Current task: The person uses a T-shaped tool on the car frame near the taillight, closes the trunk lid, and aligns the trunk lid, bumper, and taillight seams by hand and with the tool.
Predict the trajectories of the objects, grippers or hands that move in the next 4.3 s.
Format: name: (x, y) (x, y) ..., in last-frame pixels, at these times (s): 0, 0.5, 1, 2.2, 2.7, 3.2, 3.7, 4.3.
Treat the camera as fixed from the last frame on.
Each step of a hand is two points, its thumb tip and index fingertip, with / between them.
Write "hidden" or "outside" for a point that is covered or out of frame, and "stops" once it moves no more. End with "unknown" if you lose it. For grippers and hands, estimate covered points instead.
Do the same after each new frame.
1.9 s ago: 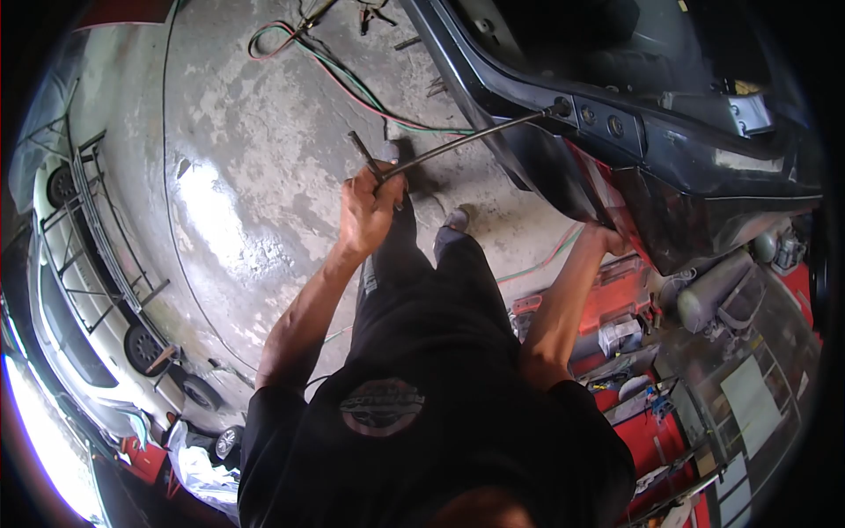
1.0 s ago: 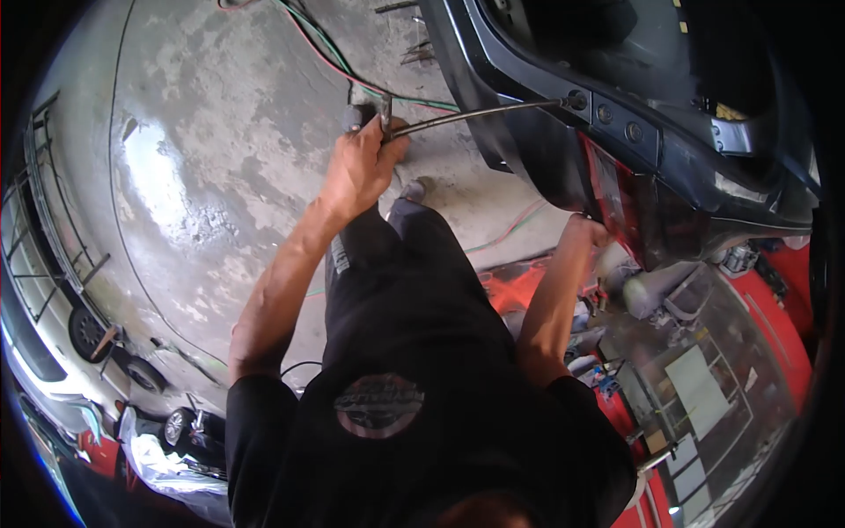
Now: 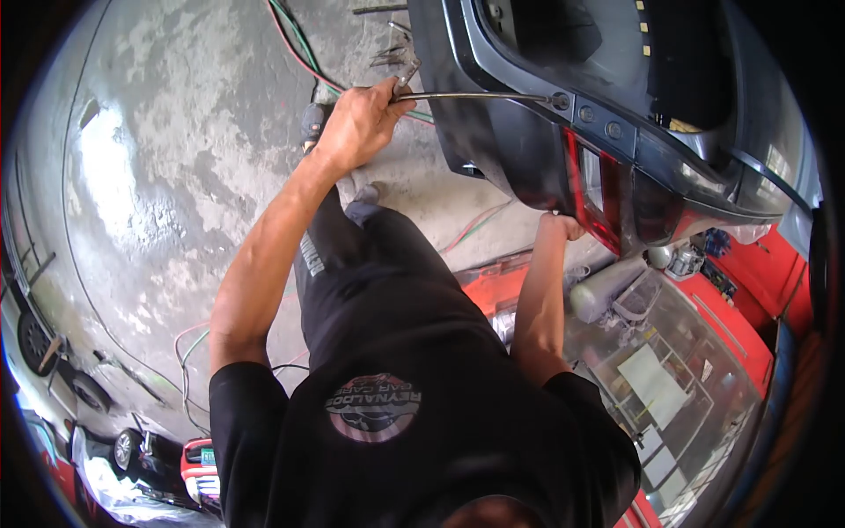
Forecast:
metal T-handle wrench: (462, 95) (406, 89) (362, 206) (226, 118) (334, 157) (305, 128) (195, 6) hidden
left hand: (407, 103)/(402, 95) (320, 125)/(326, 125) (328, 201)/(309, 203) (205, 117)/(198, 125) (322, 147)/(302, 154) (293, 102)/(287, 104) outside/(178, 7) unknown

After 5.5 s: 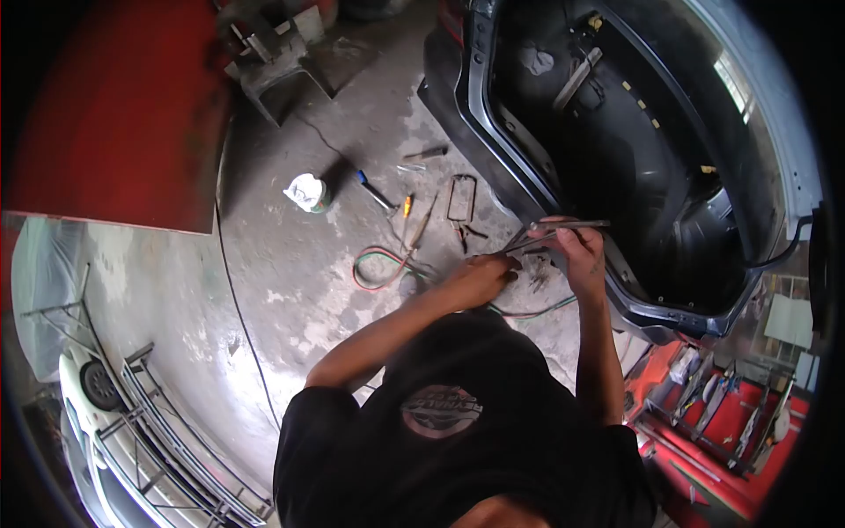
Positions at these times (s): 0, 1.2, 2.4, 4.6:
metal T-handle wrench: (539, 240) (513, 250) (495, 264) (572, 255)
left hand: (513, 279)/(515, 269) (493, 274)/(503, 258) (487, 280)/(489, 284) (583, 284)/(576, 280)
right hand: (562, 229)/(546, 224) (511, 249)/(502, 243) (511, 269)/(501, 259) unknown

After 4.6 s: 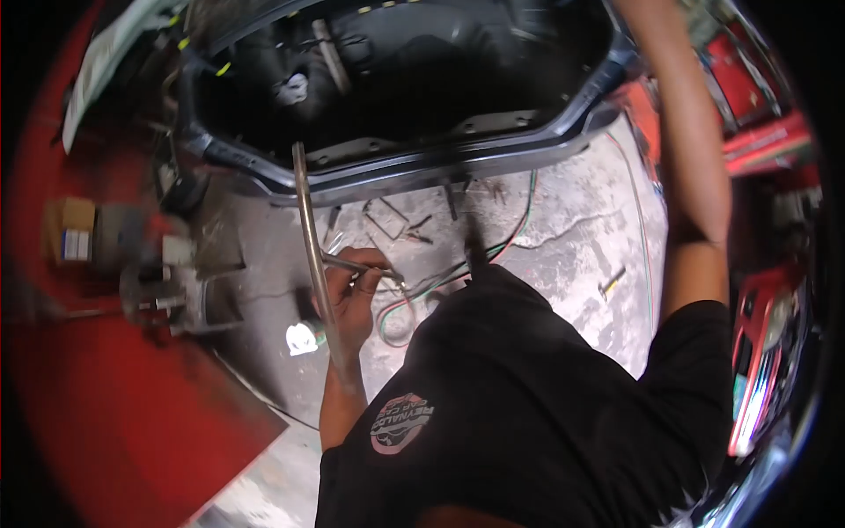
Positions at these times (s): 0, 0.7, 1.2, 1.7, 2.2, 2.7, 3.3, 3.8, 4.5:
metal T-handle wrench: (346, 264) (504, 69) (579, 84) (585, 82) (626, 68) (661, 102) (667, 107) (598, 87) (550, 136)
white trunk lid: (119, 46) outside outside outside outside (610, 24) (617, 31) (561, 12) (510, 44)
left hand: (379, 266)/(382, 262) (544, 94)/(544, 103) (523, 78)/(524, 60) (547, 110)/(543, 99) (515, 124)/(526, 116) (549, 122)/(545, 116) (556, 123)/(551, 123) (541, 183)/(541, 161) (514, 1)/outside

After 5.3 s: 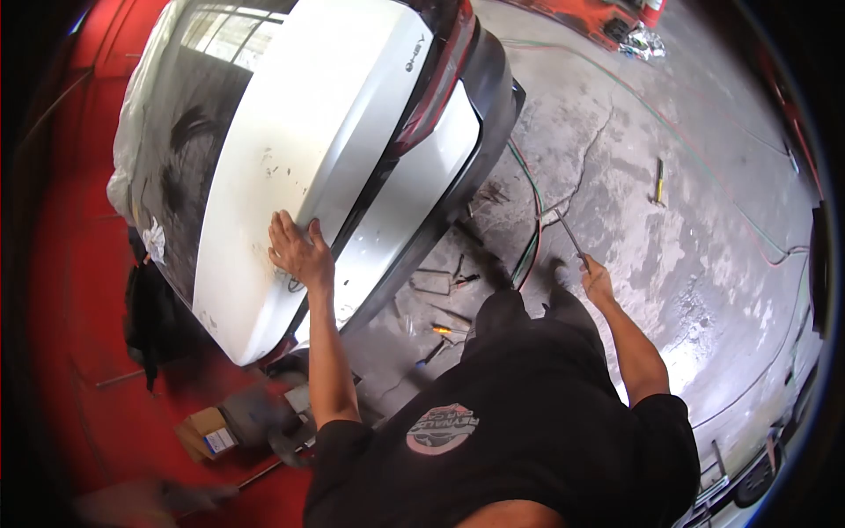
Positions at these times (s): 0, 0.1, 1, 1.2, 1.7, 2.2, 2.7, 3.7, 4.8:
metal T-handle wrench: (570, 236) (573, 236) (578, 245) (578, 244) (574, 246) (580, 254) (586, 271) (648, 256) (656, 217)
white trunk lid: (333, 185) (330, 187) (317, 204) (312, 206) (324, 203) (328, 201) (343, 159) stops
left hand: (314, 221)/(284, 213) (314, 221)/(285, 211) (245, 288)/(217, 290) (227, 290)/(203, 292) (297, 281)/(265, 283) (318, 251)/(293, 241) (481, 213)/(478, 184) (459, 138)/(467, 101) (493, 118)/(471, 121)
right hand: (588, 273)/(580, 255) (587, 270)/(583, 256) (597, 277)/(591, 267) (601, 273)/(593, 263) (596, 274)/(588, 264) (597, 284)/(592, 276) (587, 308)/(586, 298) (640, 273)/(637, 266) (659, 247)/(652, 243)

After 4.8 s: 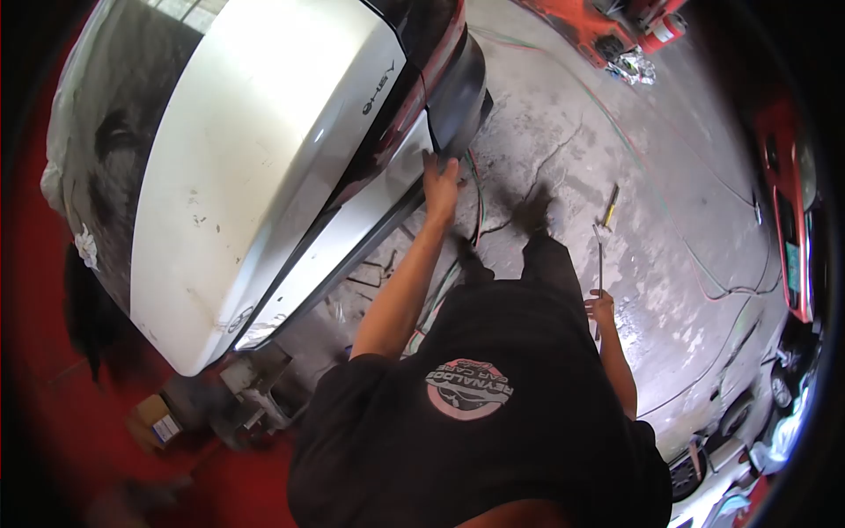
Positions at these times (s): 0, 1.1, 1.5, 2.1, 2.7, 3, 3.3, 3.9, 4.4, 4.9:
metal T-handle wrench: (601, 268) (590, 63) (581, 30) outside outside outside outside (521, 10) (611, 127) (630, 213)
left hand: (453, 160)/(426, 152) (462, 89)/(424, 126) (479, 92)/(448, 121) (461, 64)/(451, 95) (424, 117)/(404, 134) (457, 74)/(447, 92) (580, 92)/(582, 100) (601, 85)/(597, 94) (633, 140)/(624, 137) (633, 228)/(626, 214)
right hand: (597, 298)/(591, 290) (609, 77)/(595, 78) (609, 41)/(603, 45) outside outside outside outside outside (607, 91)/(606, 103) (620, 170)/(600, 176)

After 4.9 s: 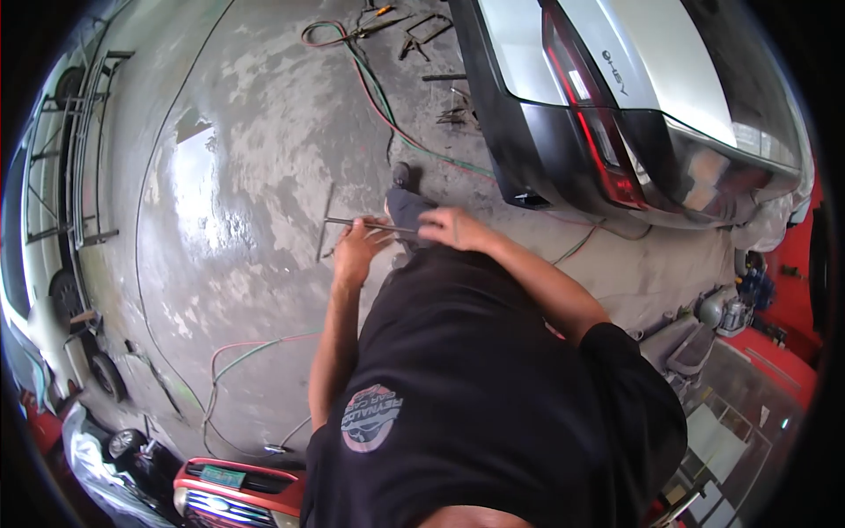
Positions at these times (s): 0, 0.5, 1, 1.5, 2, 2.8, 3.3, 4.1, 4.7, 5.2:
metal T-handle wrench: (372, 226) (277, 185) (242, 91) outside outside outside outside outside outside outside
left hand: (356, 219)/(373, 221) (245, 188)/(258, 186) (238, 83)/(243, 87) outside outside unknown
right hand: (423, 233)/(422, 216) (504, 124)/(524, 99) (465, 125)/(488, 123) outside outside outside outside outside outside outside

